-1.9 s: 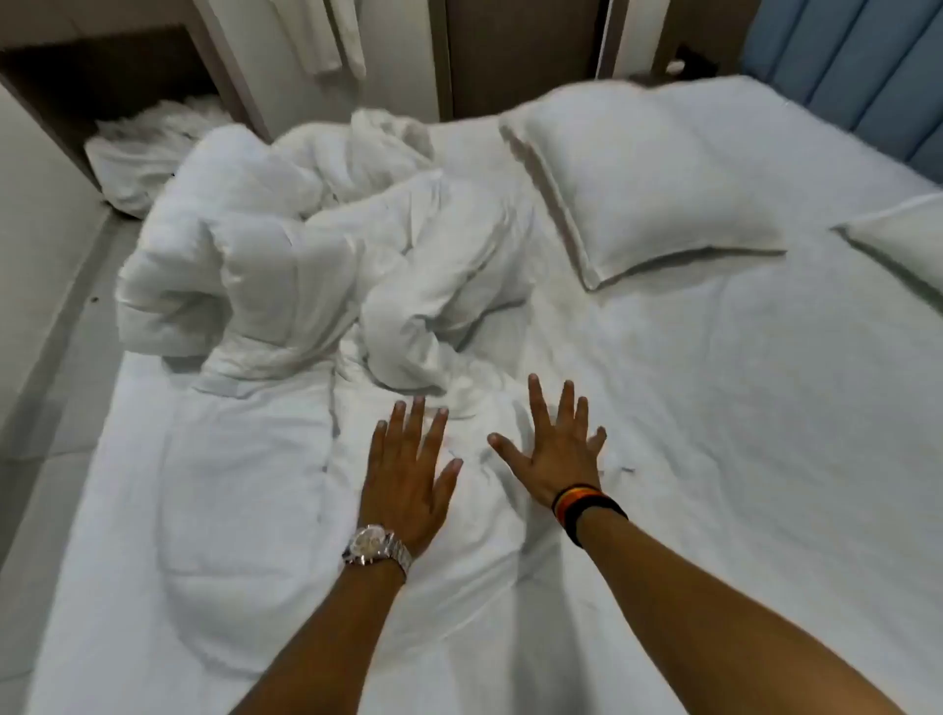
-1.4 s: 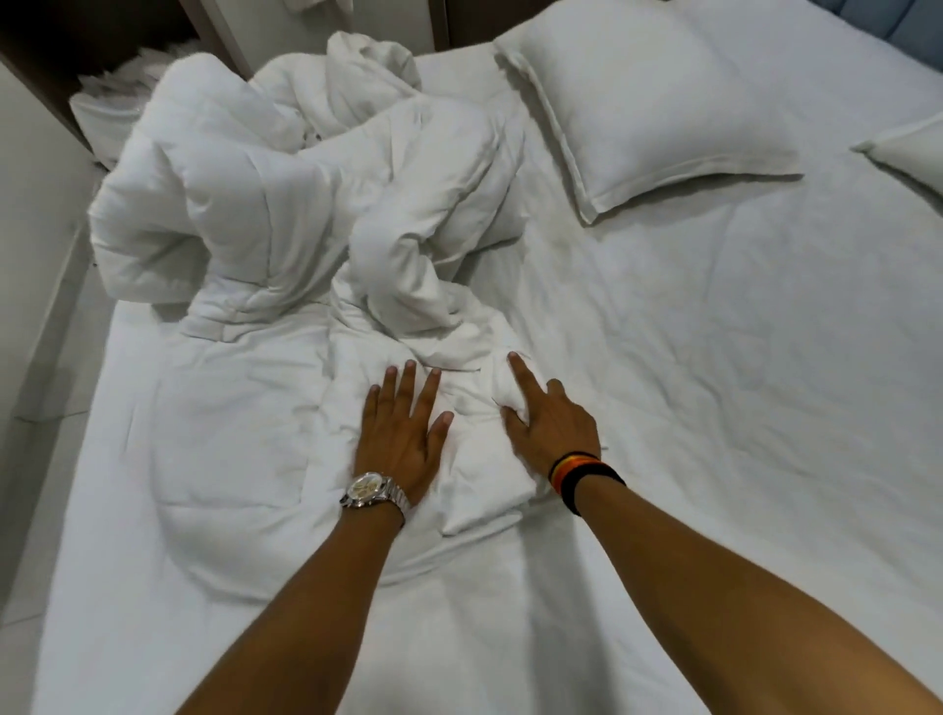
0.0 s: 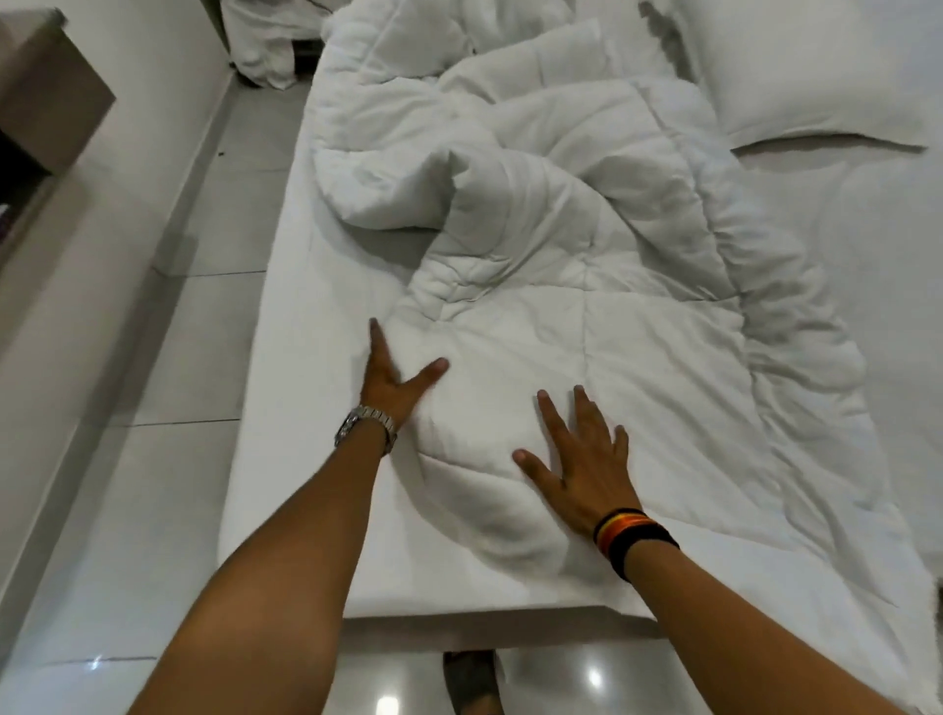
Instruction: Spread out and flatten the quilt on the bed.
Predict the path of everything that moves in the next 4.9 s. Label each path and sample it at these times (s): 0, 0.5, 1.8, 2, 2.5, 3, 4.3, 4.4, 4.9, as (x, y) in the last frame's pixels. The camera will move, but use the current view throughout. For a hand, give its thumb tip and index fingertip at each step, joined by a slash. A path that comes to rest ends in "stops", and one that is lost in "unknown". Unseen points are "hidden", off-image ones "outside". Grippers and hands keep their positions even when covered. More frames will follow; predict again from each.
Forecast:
white quilt: (589, 295) (550, 320) (516, 320) (517, 317) (539, 296) (445, 304) (393, 173) (388, 155) (399, 101)
left hand: (446, 363)/(373, 323) (409, 451)/(351, 399) (478, 495)/(435, 451) (555, 494)/(519, 449) (413, 456)/(354, 438) (321, 456)/(265, 443) (267, 152)/(261, 177) (290, 119)/(276, 147) (326, 80)/(306, 78)
right hand: (522, 451)/(547, 393) (499, 491)/(523, 426) (650, 498)/(685, 455) (719, 477)/(777, 440) (722, 489)/(785, 452) (362, 463)/(407, 419) (329, 181)/(370, 173) (334, 152)/(371, 139) (333, 161)/(371, 159)

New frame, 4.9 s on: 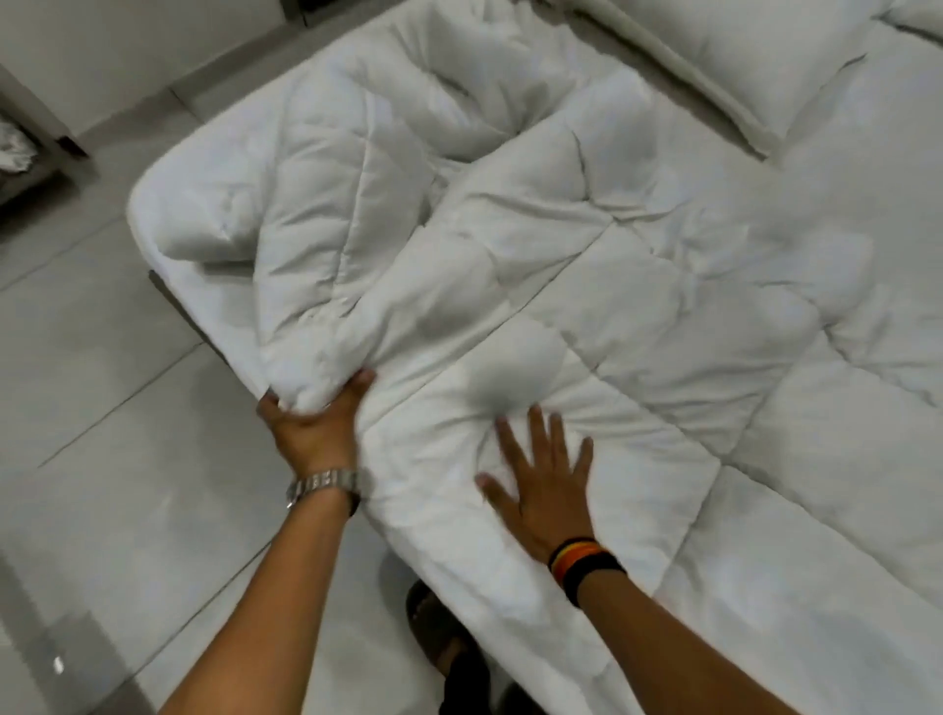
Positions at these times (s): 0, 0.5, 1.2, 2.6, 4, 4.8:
white quilt: (589, 354) (518, 301) (428, 204) (328, 151) (343, 78) (285, 105)
left hand: (381, 374)/(302, 380) (335, 175)/(262, 192) (124, 173)/(164, 276) (245, 27)/(242, 37) outside (212, 103)/(261, 112)
right hand: (486, 474)/(506, 421) (385, 280)/(419, 236) (260, 130)/(314, 94) (233, 40)/(285, 38) outside/(348, 9) (144, 138)/(96, 181)

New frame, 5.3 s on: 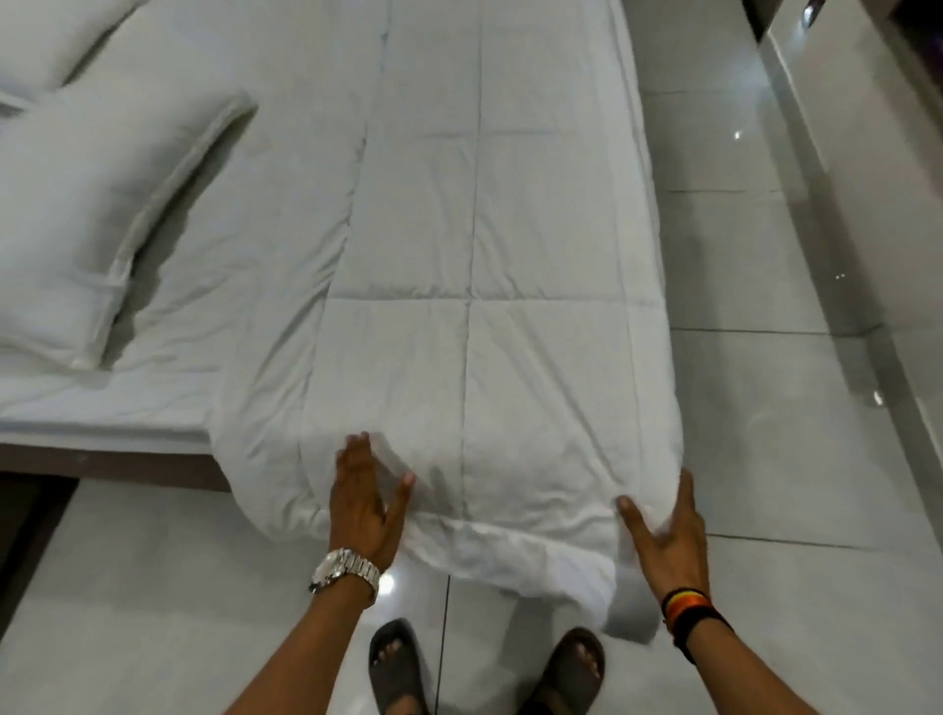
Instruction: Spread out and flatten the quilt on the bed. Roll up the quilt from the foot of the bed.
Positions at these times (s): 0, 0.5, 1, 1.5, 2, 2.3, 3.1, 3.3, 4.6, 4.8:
white quilt: (464, 295) (432, 357) (436, 386) (435, 389) (377, 316) (372, 141) (427, 196) (414, 198) (400, 100) (407, 116)
left hand: (408, 477)/(359, 436) (325, 475)/(299, 500) (338, 454)/(350, 455) (337, 469)/(328, 475) (210, 491)/(31, 505) (245, 247)/(114, 232) (336, 277)/(263, 315) (313, 306)/(247, 323) (301, 199)/(245, 244) (312, 174)/(247, 242)
right hand: (616, 500)/(683, 471) (561, 470)/(625, 518) (561, 464)/(608, 507) (550, 472)/(602, 503) (558, 512)/(700, 560) (553, 224)/(670, 236) (540, 273)/(632, 305) (538, 309)/(620, 322) (537, 201)/(621, 226) (524, 159)/(621, 212)

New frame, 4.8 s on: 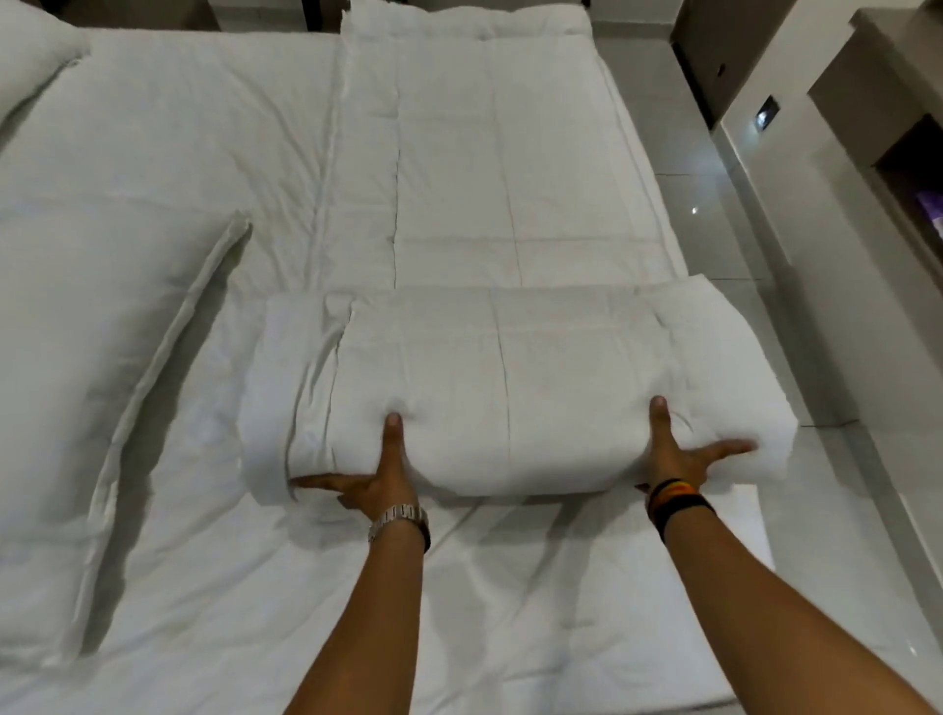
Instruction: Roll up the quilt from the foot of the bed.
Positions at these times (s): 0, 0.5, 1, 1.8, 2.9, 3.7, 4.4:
white quilt: (508, 332) (506, 357) outside (517, 410) (538, 698) (516, 439) (497, 362)
left hand: (400, 410)/(304, 479) (390, 471)/(284, 486) outside (364, 551)/(273, 570) outside (337, 579)/(254, 556) (378, 404)/(296, 437)
right hand: (654, 394)/(750, 444) (649, 444)/(751, 449) outside (666, 510)/(744, 517) outside (676, 521)/(735, 519) (615, 394)/(692, 410)

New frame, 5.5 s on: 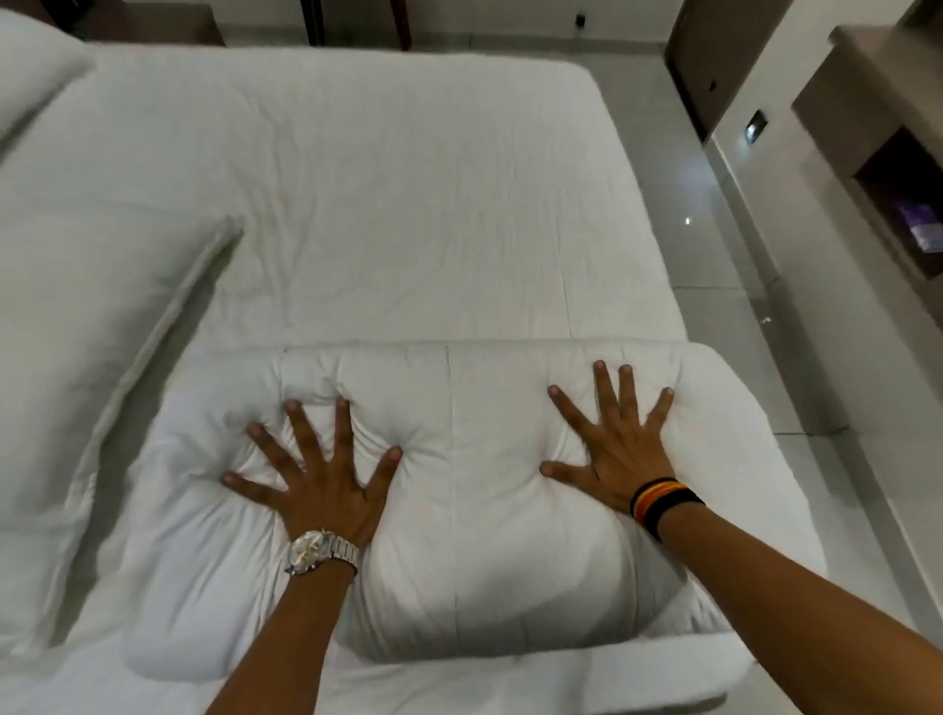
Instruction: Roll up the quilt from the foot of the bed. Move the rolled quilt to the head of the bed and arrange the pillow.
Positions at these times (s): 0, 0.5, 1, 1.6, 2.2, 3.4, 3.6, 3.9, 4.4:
white quilt: (471, 501) (478, 487) (427, 510) (430, 498) (193, 520) outside stops
white pillow: (74, 383) (74, 383) (74, 383) (74, 383) (74, 383) (74, 383) (74, 383) (74, 383) (77, 413)
left hand: (397, 456)/(338, 405) (394, 449)/(334, 404) (455, 593)/(366, 647) (475, 588)/(394, 667) outside outside outside outside outside
right hand: (543, 464)/(558, 388) (536, 431)/(552, 358) (464, 401)/(440, 341) (461, 401)/(454, 381) (72, 381)/(110, 274) outside outside outside outside

